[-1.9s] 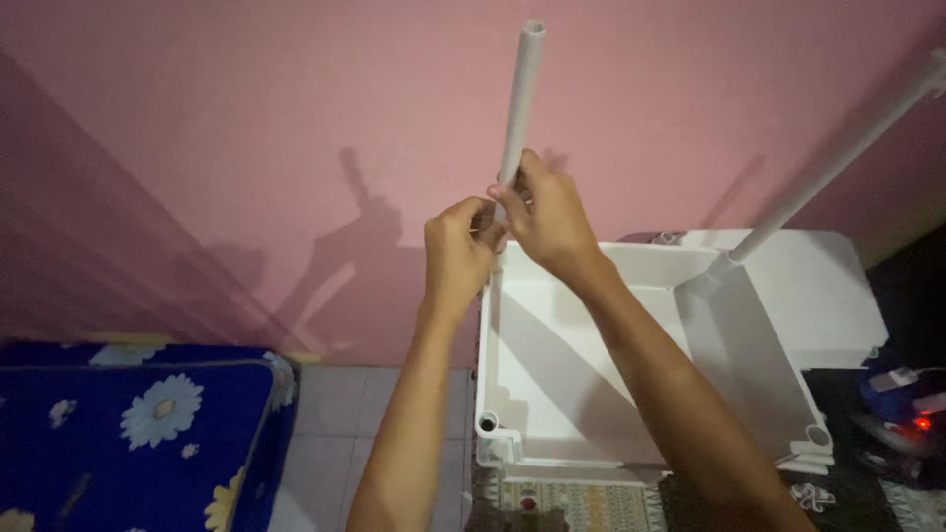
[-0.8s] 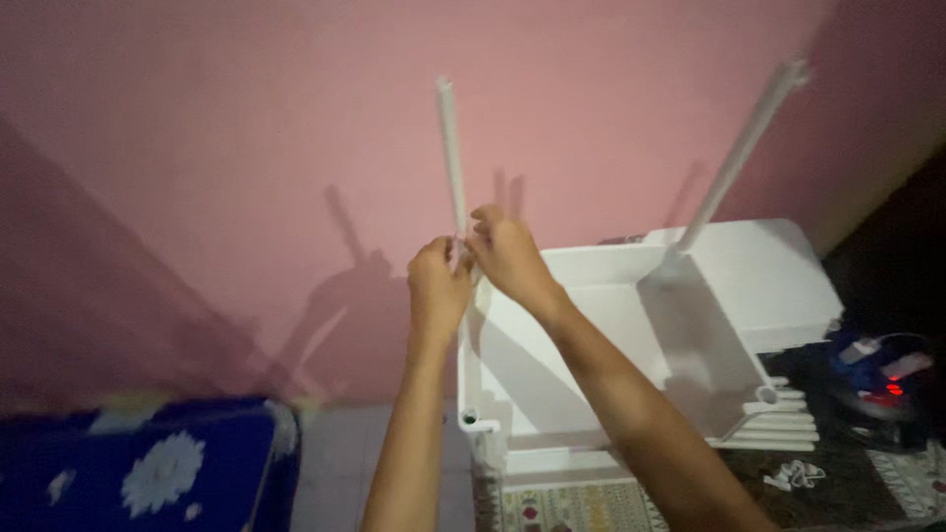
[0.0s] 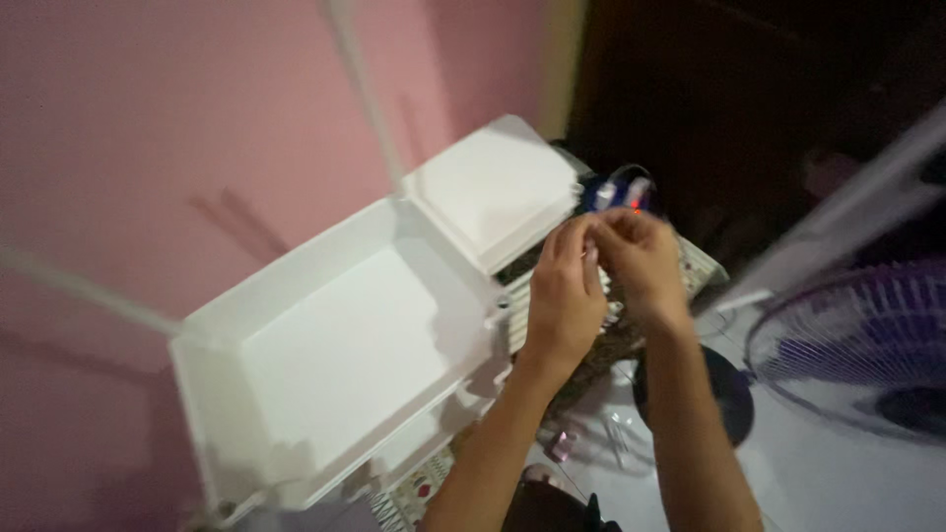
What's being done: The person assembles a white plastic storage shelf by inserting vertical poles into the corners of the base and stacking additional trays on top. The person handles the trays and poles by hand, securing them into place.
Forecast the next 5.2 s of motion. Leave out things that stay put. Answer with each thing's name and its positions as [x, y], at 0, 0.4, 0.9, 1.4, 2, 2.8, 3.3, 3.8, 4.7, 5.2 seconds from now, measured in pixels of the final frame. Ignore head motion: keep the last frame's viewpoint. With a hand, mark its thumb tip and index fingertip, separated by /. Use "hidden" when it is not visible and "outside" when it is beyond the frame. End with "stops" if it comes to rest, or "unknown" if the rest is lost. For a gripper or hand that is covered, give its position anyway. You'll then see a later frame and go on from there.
white plastic pole: hidden [568, 311] [564, 318] [581, 306] [629, 200] [521, 217] [527, 251] [506, 248] [515, 203] [515, 203]
left hand: [587, 251]/[583, 219] [577, 335]/[572, 319] [557, 329]/[556, 322] [570, 316]/[572, 312] [617, 238]/[619, 214] [518, 245]/[497, 220] [533, 283]/[519, 258] [521, 281]/[505, 253] [616, 297]/[619, 283] [572, 326]/[567, 317]
right hand: [591, 228]/[584, 230] [573, 326]/[562, 321] [556, 318]/[550, 322] [572, 309]/[567, 316] [620, 215]/[606, 215] [512, 241]/[516, 212] [525, 276]/[516, 247] [515, 278]/[512, 252] [619, 280]/[613, 273] [575, 319]/[565, 322]

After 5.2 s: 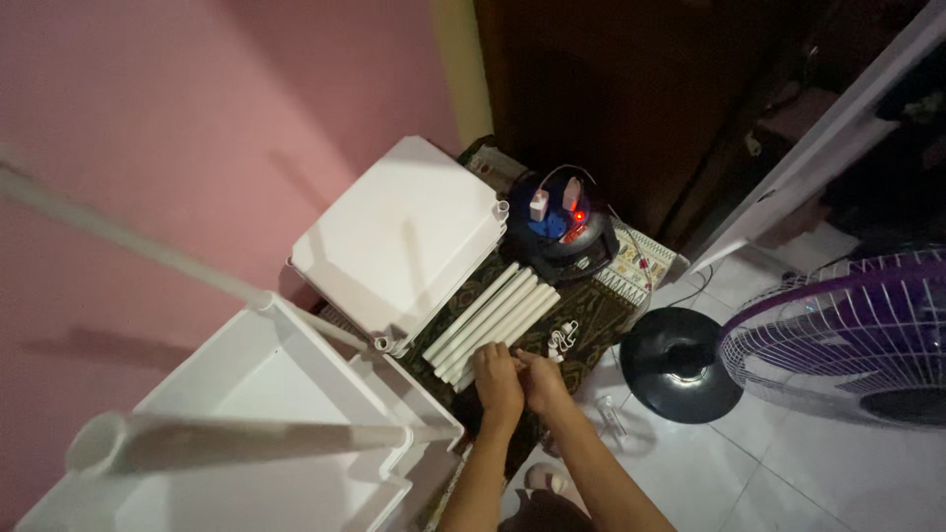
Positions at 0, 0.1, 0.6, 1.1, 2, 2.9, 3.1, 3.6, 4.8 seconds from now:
white plastic pole: [510, 340] [510, 342] [523, 331] [507, 234] hidden outside outside outside outside
left hand: [512, 362]/[505, 353] [511, 359]/[504, 351] [513, 347]/[512, 334] [510, 296]/[493, 265] unknown
right hand: [518, 348]/[508, 353] [516, 347]/[505, 351] [517, 331]/[516, 340] [511, 251]/[503, 251] unknown

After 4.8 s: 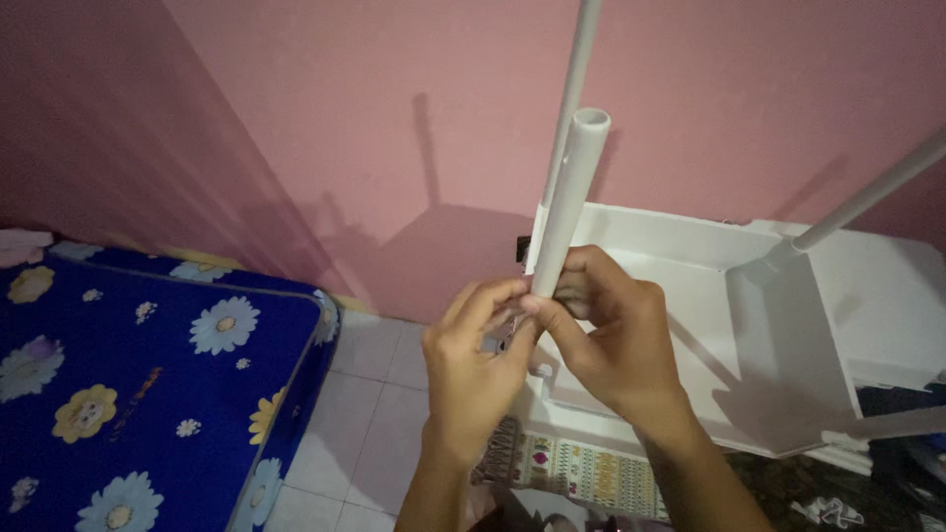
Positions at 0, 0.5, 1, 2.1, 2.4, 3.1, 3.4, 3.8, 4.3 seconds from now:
white plastic pole: [544, 281] [570, 251] [555, 238] [575, 292] [554, 307] [554, 280] [610, 282] stops
left hand: [540, 311]/[528, 276] [546, 332]/[540, 298] [496, 295]/[515, 266] [580, 323]/[568, 279] [564, 338]/[550, 293] [555, 310]/[525, 264] [652, 345]/[619, 308] outside outside
right hand: [528, 302]/[532, 274] [566, 260]/[589, 218] [550, 260]/[545, 233] [549, 346]/[542, 309] [533, 357]/[533, 324] [538, 355]/[537, 316] [633, 353]/[643, 296] [935, 444]/outside [936, 450]/[916, 439]

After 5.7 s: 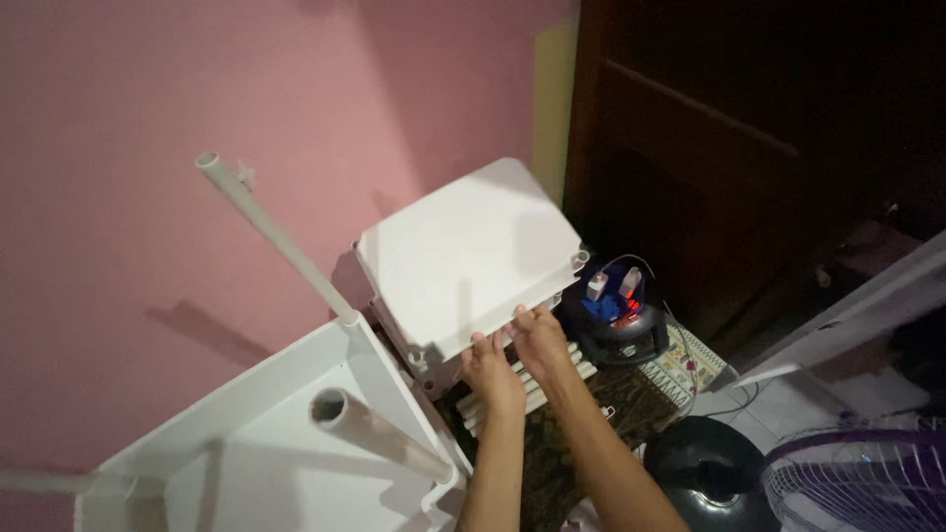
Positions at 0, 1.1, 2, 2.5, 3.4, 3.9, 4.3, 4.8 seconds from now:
white plastic tray: [470, 259] [550, 130] [49, 241] [27, 319] [154, 374] [150, 388] [70, 419] [41, 461]
left hand: [478, 335]/[478, 328] [521, 287]/[581, 286] unknown
right hand: [519, 308]/[518, 295] [579, 201]/[589, 169] outside outside outside outside outside [411, 369]/[417, 268]

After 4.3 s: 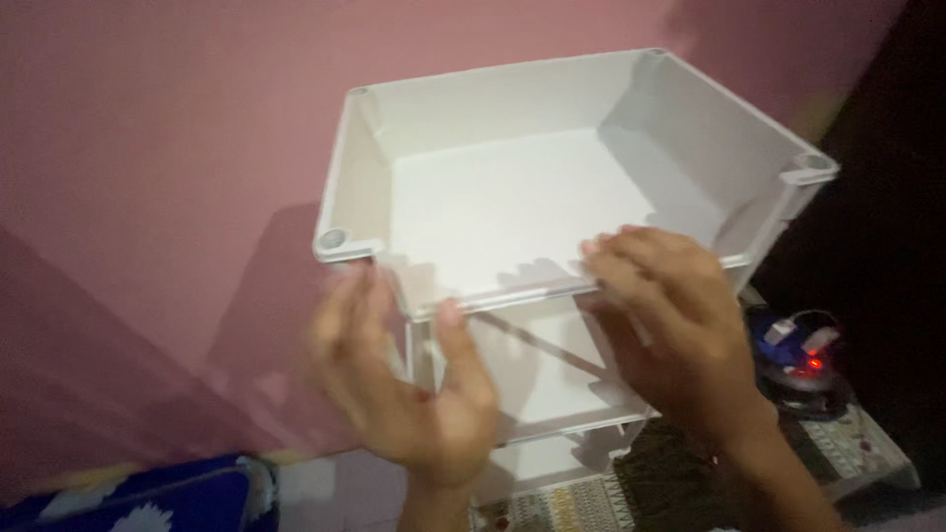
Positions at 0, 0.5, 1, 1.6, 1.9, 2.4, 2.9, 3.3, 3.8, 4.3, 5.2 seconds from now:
white plastic tray: [540, 192] [535, 202] [555, 192] [520, 205] [523, 200] [541, 187] [540, 196] [527, 206] [545, 197] [516, 212] [568, 172]
left hand: [442, 295]/[387, 269] [799, 196]/[818, 160] [793, 200]/[812, 167] [785, 231]/[804, 194] [773, 228]/[801, 194] [774, 221]/[800, 182] [778, 227]/[799, 190] [770, 233]/[793, 196] [803, 230]/[819, 191] [794, 222]/[791, 190] [331, 148]/[355, 135]
right hand: [587, 302]/[588, 264] [750, 244]/[800, 173] [750, 252]/[776, 189] [732, 211]/[700, 197] [668, 140]/[662, 111] [656, 111]/[661, 62] [649, 114]/[641, 89] [647, 120]/[638, 100] [693, 51]/[658, 92] [658, 67]/[637, 90] [393, 260]/[422, 154]

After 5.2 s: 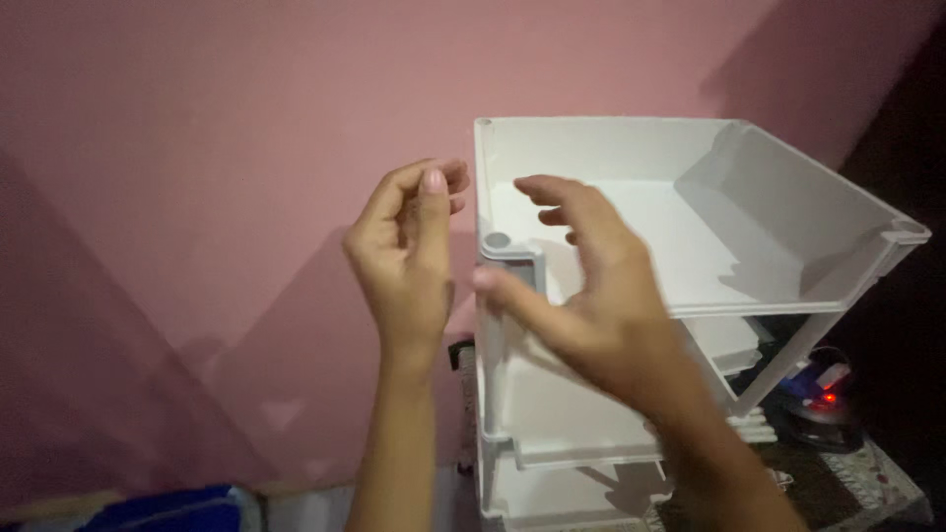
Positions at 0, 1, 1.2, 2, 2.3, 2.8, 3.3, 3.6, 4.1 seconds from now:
white plastic tray: [665, 222] [644, 219] [645, 221] [646, 235] [642, 228] [647, 210] [633, 229] [644, 221] [651, 208]
left hand: [436, 177]/[455, 168] [488, 159]/[501, 146] [494, 169]/[498, 146] [492, 135]/[511, 151] [489, 131]/[507, 143] [492, 207]/[482, 187] [431, 231]/[439, 214] [416, 223]/[427, 193] [440, 204]/[463, 228]
right hand: [486, 285]/[521, 191] [518, 271]/[528, 237] [519, 271]/[529, 235] [534, 291]/[547, 258] [521, 284]/[535, 248] [741, 238]/[736, 217] [893, 204]/[859, 191] [900, 210]/[859, 192] [890, 189]/[827, 201]

